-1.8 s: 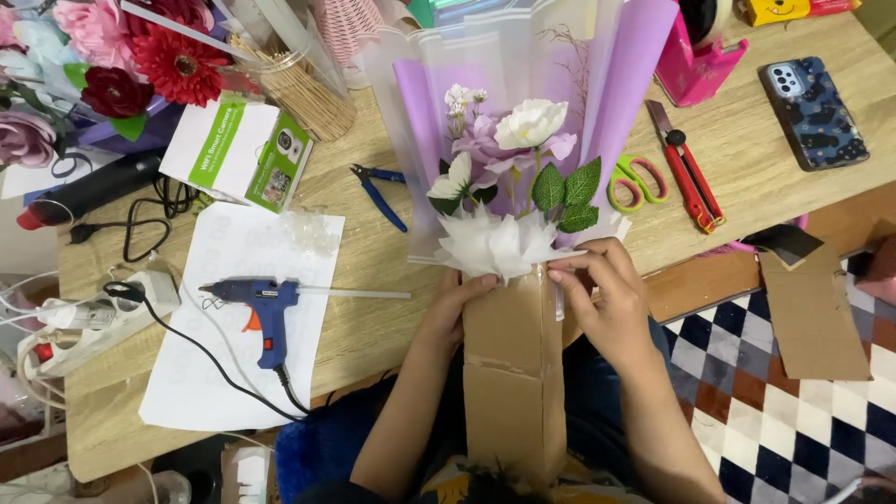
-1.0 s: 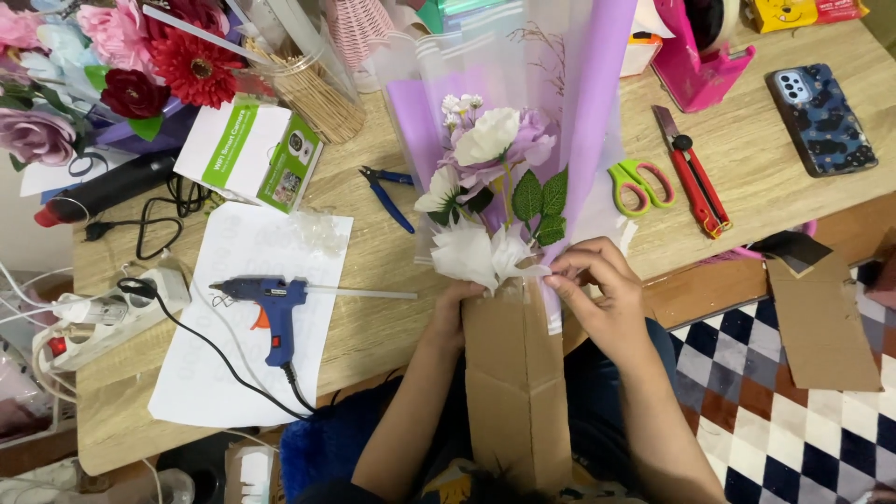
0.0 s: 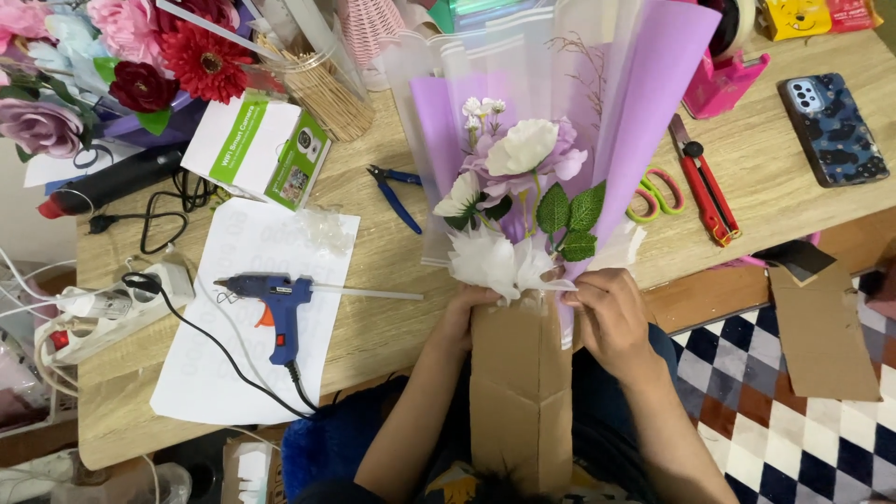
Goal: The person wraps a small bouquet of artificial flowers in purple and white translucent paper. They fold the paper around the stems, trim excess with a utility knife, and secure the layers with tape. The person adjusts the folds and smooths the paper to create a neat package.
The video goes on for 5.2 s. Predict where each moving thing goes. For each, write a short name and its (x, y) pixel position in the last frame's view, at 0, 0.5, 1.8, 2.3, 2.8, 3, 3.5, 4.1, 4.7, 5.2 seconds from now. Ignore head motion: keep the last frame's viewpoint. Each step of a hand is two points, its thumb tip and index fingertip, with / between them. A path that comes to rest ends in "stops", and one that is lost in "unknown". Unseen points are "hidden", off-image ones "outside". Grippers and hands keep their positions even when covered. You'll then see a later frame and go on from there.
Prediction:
artificial flower bouquet with cardboard base: (515, 258) (518, 253) (533, 252) (526, 262) (513, 251) (525, 252) (500, 248) (487, 245) (496, 239) (490, 223)
folded purple wrapping sheet: (641, 133) (630, 128) (655, 136) (651, 134) (608, 127) (634, 133) (507, 144) (496, 151) stops
wide purple wrapping sheet: (435, 140) (440, 141) (453, 136) (438, 142) (429, 132) (447, 116) hidden hidden hidden hidden
left hand: (500, 293)/(495, 258) (507, 286)/(497, 260) (522, 295)/(499, 259) (510, 301)/(493, 264) (499, 276)/(492, 258) (518, 276)/(490, 238) (504, 288)/(487, 296) (512, 279)/(506, 282) (513, 282)/(504, 276) (514, 266)/(500, 277)
right hand: (572, 290)/(569, 293) (565, 282)/(567, 282) (583, 281)/(589, 277) (571, 296)/(570, 302) (593, 290)/(603, 286) (579, 296)/(588, 256) (532, 295)/(568, 243) (533, 292)/(531, 273) (546, 299)/(535, 268) (687, 200)/(718, 170)

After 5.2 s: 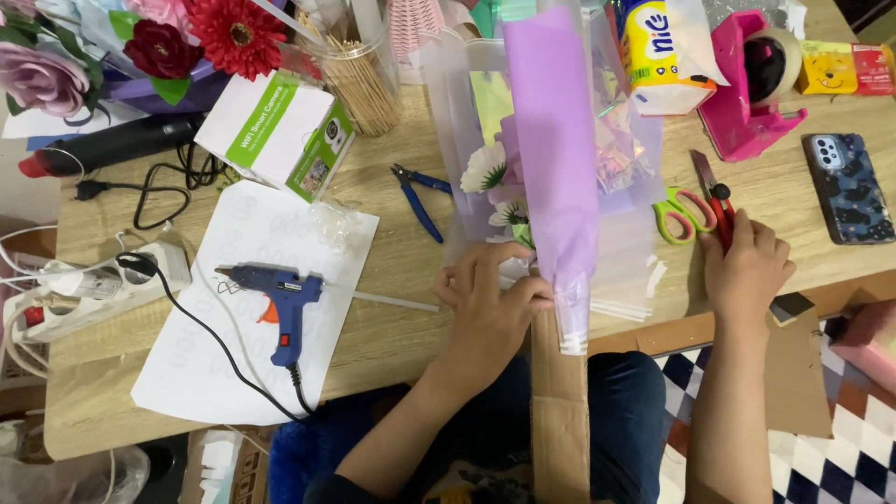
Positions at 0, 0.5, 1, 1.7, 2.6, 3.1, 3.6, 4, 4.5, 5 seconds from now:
artificial flower bouquet with cardboard base: (532, 245) (538, 252) (557, 256) (582, 250) (583, 254) (580, 251) (578, 255) (579, 257) (574, 250) (575, 247)
folded purple wrapping sheet: (554, 168) (579, 172) (617, 167) (639, 166) (641, 172) (636, 169) (632, 176) (641, 178) (644, 169) (655, 159)
red utility knife: (718, 207) (721, 231) (706, 328) (613, 351) (615, 356) (614, 348) (609, 349) (617, 355) (712, 244) (734, 256)
left hand: (552, 293)/(537, 302) (555, 295)/(556, 307) (571, 295)/(563, 290) (574, 276)/(582, 291) (576, 281)/(583, 293) (573, 278)/(579, 294) (565, 277)/(578, 288) (581, 284)/(580, 289) (582, 291)/(547, 242) (594, 274)/(517, 235)
right hand: (705, 237)/(741, 212) (710, 253)/(740, 254) (688, 354)/(748, 273) (629, 415)/(621, 340) (652, 442)/(620, 356) (640, 424)/(615, 345) (646, 433)/(614, 346) (648, 439)/(623, 357) (721, 240)/(723, 252) (603, 308)/(655, 256)

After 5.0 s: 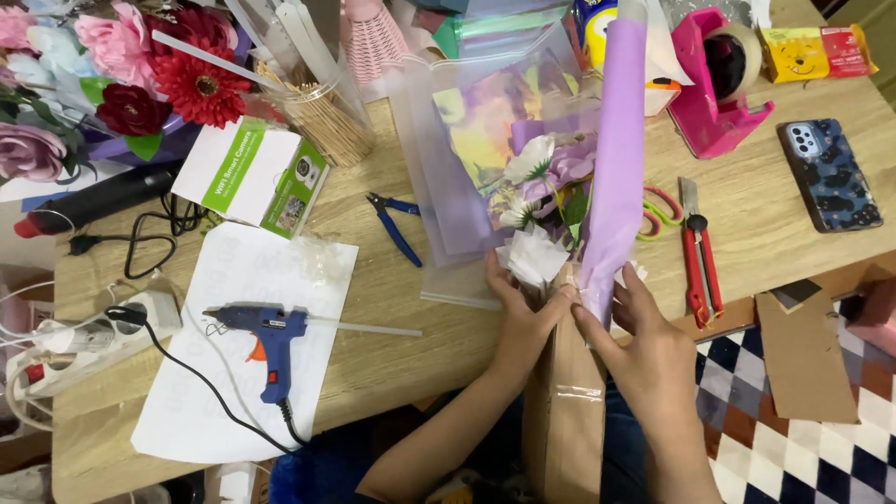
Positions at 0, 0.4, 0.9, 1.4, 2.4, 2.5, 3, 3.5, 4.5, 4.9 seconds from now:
artificial flower bouquet with cardboard base: (549, 260) (545, 265) (525, 271) (497, 280) (495, 279) (493, 280) (499, 293) (514, 296) (532, 265) (527, 264)
folded purple wrapping sheet: (616, 168) (615, 167) (640, 187) (665, 178) (685, 245) (680, 246) (682, 242) (692, 229) (722, 226) (717, 214)
wide purple wrapping sheet: hidden hidden (568, 228) (552, 216) (581, 215) (568, 210) (564, 211) (602, 239) (647, 185) (639, 176)
left hand: (567, 288)/(493, 251) (566, 289)/(508, 247) (532, 306)/(511, 260) (469, 303)/(498, 282) (456, 305)/(484, 303) (464, 287)/(464, 261) (520, 348)/(423, 289) (504, 360)/(454, 290) (511, 313)/(473, 253) (515, 306)/(469, 247)
right hand: (579, 320)/(626, 264) (603, 312)/(610, 280) (622, 298)/(638, 269) (613, 287)/(631, 263) (737, 331)/(659, 255) (721, 337)/(628, 265) (551, 287)/(574, 268) (595, 267)/(616, 246) (649, 287)/(622, 251) (598, 247)/(601, 243)

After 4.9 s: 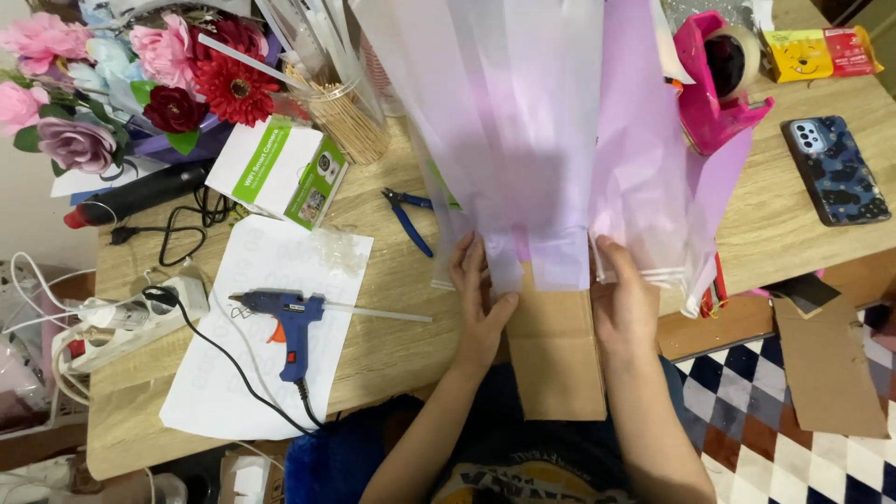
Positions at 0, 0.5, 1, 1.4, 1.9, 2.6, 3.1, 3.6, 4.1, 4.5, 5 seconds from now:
artificial flower bouquet with cardboard base: (532, 249) (514, 253) (517, 254) (521, 254) (518, 254) (513, 251) (501, 259) (502, 252) stops
folded purple wrapping sheet: (717, 203) (700, 219) (689, 237) (684, 231) (688, 234) (687, 238) (604, 251) (370, 200) (364, 213) (336, 211) (332, 215)
wide purple wrapping sheet: (641, 168) (626, 167) (601, 163) (593, 163) (600, 168) (612, 172) (531, 137) (459, 191) (414, 218) (387, 217) (389, 218)
red utility knife: (715, 291) (715, 291) (715, 291) (715, 291) (715, 291) (715, 291) (715, 291) (715, 291) (706, 239) (717, 256) (472, 310)
left hand: (522, 292)/(478, 236) (567, 287)/(443, 217) (538, 288)/(463, 229) (535, 289)/(473, 230) (509, 288)/(511, 253) (502, 274)/(515, 257) (495, 276)/(456, 219) (427, 266)/(422, 243) (422, 282)/(350, 259) (406, 275)/(353, 243) (401, 278)/(362, 248)
right hand: (602, 236)/(605, 234) (550, 230)/(579, 241) (577, 261)/(568, 259) (588, 262)/(575, 258) (579, 273)/(569, 269) (578, 276)/(572, 270) (518, 275)/(560, 249) (467, 333)/(466, 260) (704, 259)/(727, 243) (706, 281)/(749, 237) (508, 350)/(496, 297)

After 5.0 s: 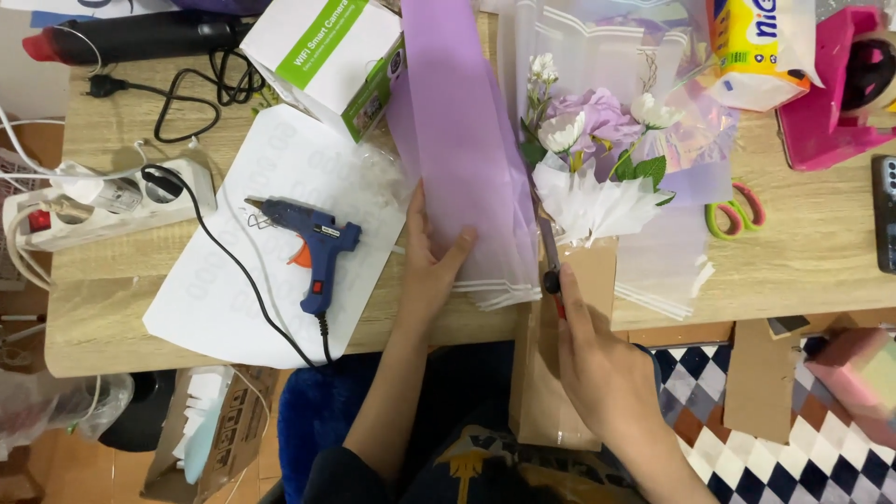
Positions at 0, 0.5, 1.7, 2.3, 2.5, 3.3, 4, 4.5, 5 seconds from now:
folded purple wrapping sheet: (402, 133) (400, 126) (392, 105) (413, 101) (377, 94) (475, 154) (488, 152) stops
wide purple wrapping sheet: (469, 154) (464, 146) (469, 142) (490, 131) (459, 132) (411, 128) (426, 131) (429, 128) (434, 131)
red utility knife: (553, 284) (553, 302) (552, 287) (559, 296) (551, 324) (718, 236) (716, 266) stops
left hand: (472, 228)/(422, 181) (468, 229)/(424, 184) (465, 239)/(425, 184) (465, 238)/(435, 186) (454, 233)/(416, 182) (441, 233)/(397, 181) (453, 234)/(410, 180) stops
right hand: (565, 331)/(569, 273) (602, 369)/(562, 292) (561, 315)/(558, 250) (564, 311)/(551, 255) (563, 338)/(543, 294) (724, 235)/(753, 214) (577, 246)/(569, 245) (584, 229)/(581, 226) (596, 206)/(604, 208)

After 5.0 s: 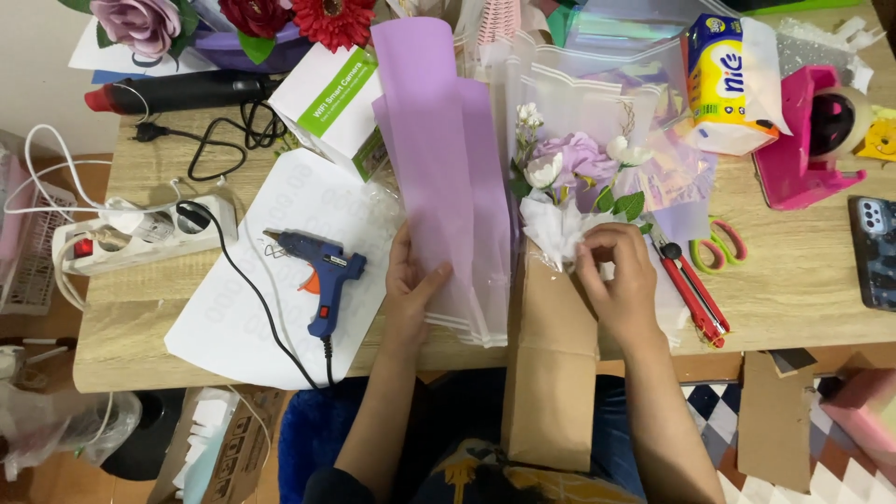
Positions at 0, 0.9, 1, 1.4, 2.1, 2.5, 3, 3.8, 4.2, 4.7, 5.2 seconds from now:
folded purple wrapping sheet: (484, 189) (496, 191) (526, 196) (603, 160) (698, 196) (692, 201) (681, 203) (749, 243) (800, 260) (852, 309) (881, 367)
wide purple wrapping sheet: (434, 175) (447, 183) (479, 186) (709, 193) (573, 199) (546, 223) (572, 207) (549, 261) (528, 310) (533, 327) (546, 366)
left hand: (452, 265)/(415, 214) (461, 274)/(423, 218) (483, 283)/(445, 220) (584, 250)/(572, 221) (533, 250)/(508, 189) (504, 305)/(502, 259) (609, 322)/(682, 254) (651, 290)/(649, 282) (628, 295)/(610, 284) (621, 299)/(604, 299) (599, 291)/(591, 292)
right hand: (581, 242)/(588, 245) (645, 258)/(661, 243) (598, 300)/(603, 276) (681, 296)/(706, 269) (690, 271)/(704, 258) (623, 296)/(621, 283) (622, 304)/(625, 295) (678, 309)/(683, 307) (664, 309)/(671, 312) (670, 326)/(674, 333) (672, 354)/(675, 361)

